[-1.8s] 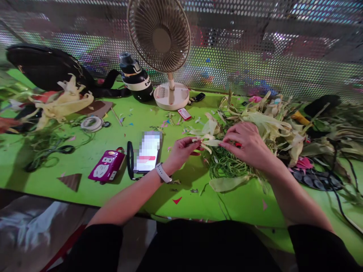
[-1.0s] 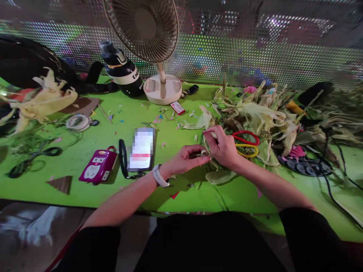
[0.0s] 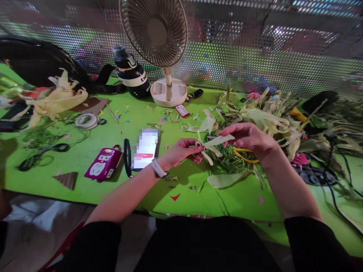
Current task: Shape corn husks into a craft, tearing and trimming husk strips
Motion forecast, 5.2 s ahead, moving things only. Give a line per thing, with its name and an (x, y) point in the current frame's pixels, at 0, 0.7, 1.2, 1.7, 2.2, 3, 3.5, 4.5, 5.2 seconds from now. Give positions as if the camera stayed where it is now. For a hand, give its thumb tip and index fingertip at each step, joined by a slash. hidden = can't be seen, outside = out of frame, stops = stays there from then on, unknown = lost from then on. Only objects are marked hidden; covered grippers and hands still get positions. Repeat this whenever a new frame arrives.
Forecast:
knotted corn husk strip: (205, 147) (202, 148) (204, 145) (204, 146) (205, 146) (205, 148) (205, 145) (204, 138) (206, 140)
left hand: (206, 149)/(202, 150) (208, 150)/(199, 146) (208, 151)/(200, 145) (209, 151)/(201, 145) (209, 154)/(203, 147) (209, 156)/(204, 147) (205, 147)/(204, 145) (200, 145)/(197, 145) (204, 147)/(201, 147)
right hand: (231, 144)/(222, 135) (204, 148)/(205, 150) (207, 142)/(204, 144) (207, 147)/(209, 150) (207, 146)/(209, 149) (210, 148)/(205, 142) (209, 146)/(203, 139) (213, 134)/(209, 137) (212, 133)/(214, 138)

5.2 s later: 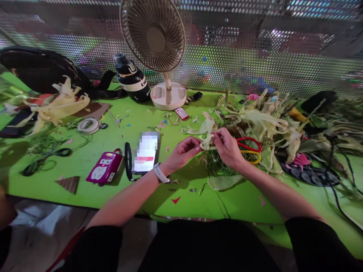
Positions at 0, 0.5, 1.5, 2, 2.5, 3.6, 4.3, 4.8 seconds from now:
knotted corn husk strip: (206, 142) (208, 141) (206, 148) (209, 148) (213, 149) (203, 146) (204, 145) (199, 142)
left hand: (203, 149)/(200, 149) (204, 154)/(200, 154) (208, 153)/(203, 155) (210, 159)/(207, 148) (209, 161)/(208, 155) (203, 143)/(204, 144) (206, 149)/(206, 155) (199, 140)/(198, 143)
right hand: (211, 135)/(214, 140) (220, 129)/(220, 122) (211, 132)/(207, 142) (206, 138)/(205, 128) (218, 127)/(218, 120) (206, 146)/(205, 145) (209, 138)/(203, 128) (204, 151)/(207, 155)

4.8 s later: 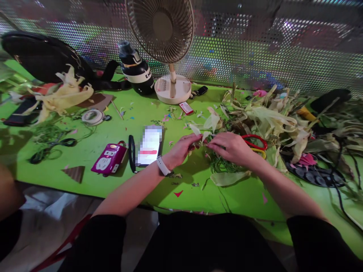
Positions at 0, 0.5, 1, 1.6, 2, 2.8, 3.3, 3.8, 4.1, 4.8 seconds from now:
left hand: (203, 135)/(202, 138) (206, 139)/(207, 140) (202, 135)/(201, 137) (213, 146)/(211, 148) (211, 143)/(213, 145) (205, 137)/(205, 143) (203, 137)/(199, 145) (207, 137)/(201, 146) (207, 137)/(200, 147) (205, 138)/(198, 151)
right hand: (208, 146)/(210, 150) (212, 145)/(212, 148) (221, 139)/(223, 142) (209, 135)/(211, 137) (212, 132)/(214, 137) (213, 133)/(213, 138) (216, 131)/(216, 135) (217, 131)/(217, 135) (215, 133)/(215, 138) (212, 135)/(213, 135)

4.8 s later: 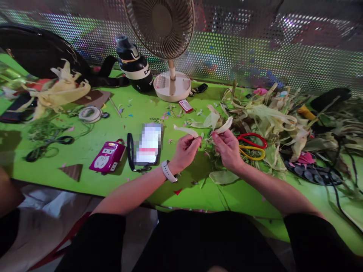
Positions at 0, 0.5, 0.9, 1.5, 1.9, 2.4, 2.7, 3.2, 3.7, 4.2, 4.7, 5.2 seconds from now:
knotted corn husk strip: (206, 137) (208, 137) (208, 138) (205, 134) (204, 137) (205, 136) (207, 139) (208, 141) (207, 144) stops
left hand: (205, 136)/(197, 149) (212, 141)/(208, 144) (210, 140)/(205, 142) (205, 135)/(201, 143) (205, 136)/(201, 140) (206, 137)/(201, 142) (207, 139)/(205, 144) (205, 141)/(204, 144) (206, 142)/(206, 149) (204, 141)/(202, 139) (209, 144)/(207, 146) (213, 151)/(210, 154)
right hand: (212, 134)/(212, 133) (210, 134)/(210, 134) (210, 135)/(209, 132) (209, 137)/(208, 135) (207, 136)/(209, 142) (209, 134)/(211, 138) (209, 134)/(211, 137) (209, 136)/(211, 139) (212, 132)/(218, 140) (210, 144)/(208, 147) (214, 142)/(213, 142) (208, 138)/(210, 146)

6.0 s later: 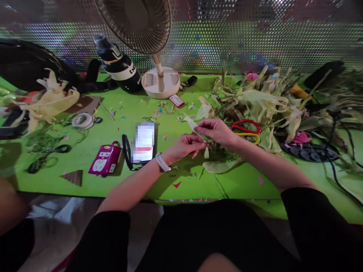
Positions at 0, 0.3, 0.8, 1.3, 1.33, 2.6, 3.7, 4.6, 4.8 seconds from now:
knotted corn husk strip: (202, 138) (203, 138) (200, 137) (197, 131) (195, 129) (199, 132) (194, 126) stops
left hand: (207, 145)/(206, 147) (203, 136)/(200, 144) (198, 130)/(199, 135) (191, 121)/(194, 127) (190, 120)/(193, 127) (198, 129)/(198, 127) (195, 130)/(194, 127) (191, 123)/(189, 128) (195, 125)/(192, 134)
right hand: (194, 131)/(196, 133) (195, 130)/(196, 131) (203, 133)/(207, 134) (199, 133)/(204, 133) (198, 133)/(204, 134) (199, 135)/(203, 134) (197, 132)/(196, 133) stops

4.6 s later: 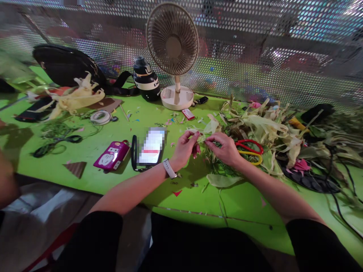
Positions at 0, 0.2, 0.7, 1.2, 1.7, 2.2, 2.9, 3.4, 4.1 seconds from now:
left hand: (203, 133)/(199, 138) (205, 135)/(200, 144) (212, 143)/(204, 151) (214, 147)/(205, 154) (204, 137)/(202, 146) (212, 145)/(207, 146) (207, 148)/(206, 149) (211, 144)/(204, 149) (202, 138)/(201, 132)
right hand: (206, 142)/(205, 145) (207, 142)/(205, 144) (208, 142)/(206, 145) (209, 141)/(207, 144) (208, 140)/(206, 139) (203, 146)/(210, 139) (208, 135)/(209, 140) (211, 135)/(213, 138) (205, 139)/(208, 144)

